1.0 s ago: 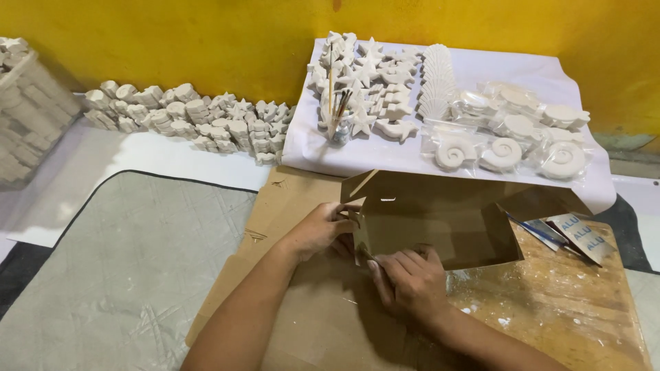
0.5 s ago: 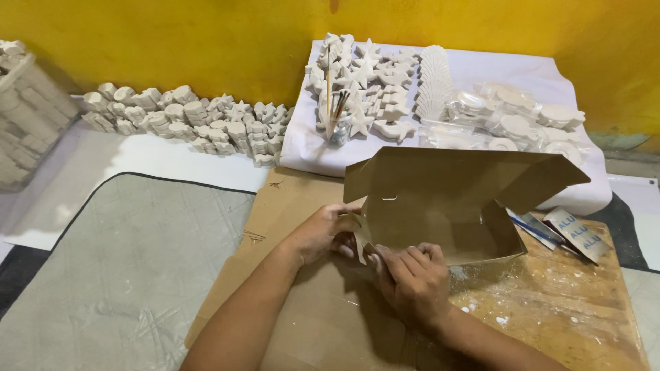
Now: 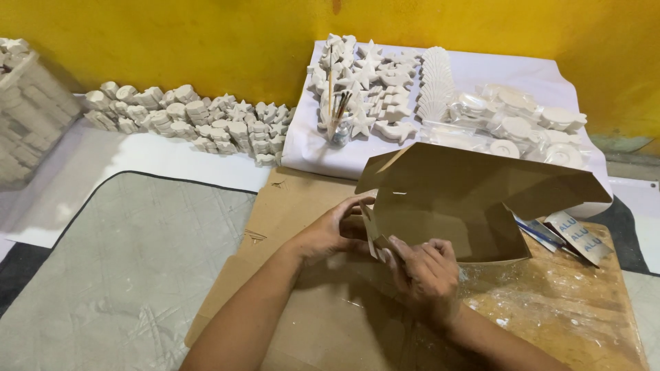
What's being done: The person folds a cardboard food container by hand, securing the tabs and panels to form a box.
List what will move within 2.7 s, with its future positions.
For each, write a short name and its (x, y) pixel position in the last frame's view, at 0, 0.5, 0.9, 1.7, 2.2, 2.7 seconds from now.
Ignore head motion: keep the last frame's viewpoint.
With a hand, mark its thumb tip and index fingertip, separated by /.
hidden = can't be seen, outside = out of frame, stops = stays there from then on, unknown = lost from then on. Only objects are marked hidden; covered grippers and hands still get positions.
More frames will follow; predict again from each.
brown cardboard food box: (449, 208) (455, 196) (454, 213) (453, 211) (442, 202) (442, 203)
left hand: (371, 251)/(375, 197) (377, 250)/(378, 200) (378, 252)/(380, 198) (375, 240)/(366, 212) (380, 237)/(364, 227) (380, 241)/(360, 231)
right hand: (388, 250)/(391, 239) (388, 250)/(395, 242) (393, 246)/(397, 238) (397, 255)/(403, 247) (396, 255)/(404, 242) (393, 253)/(398, 242)

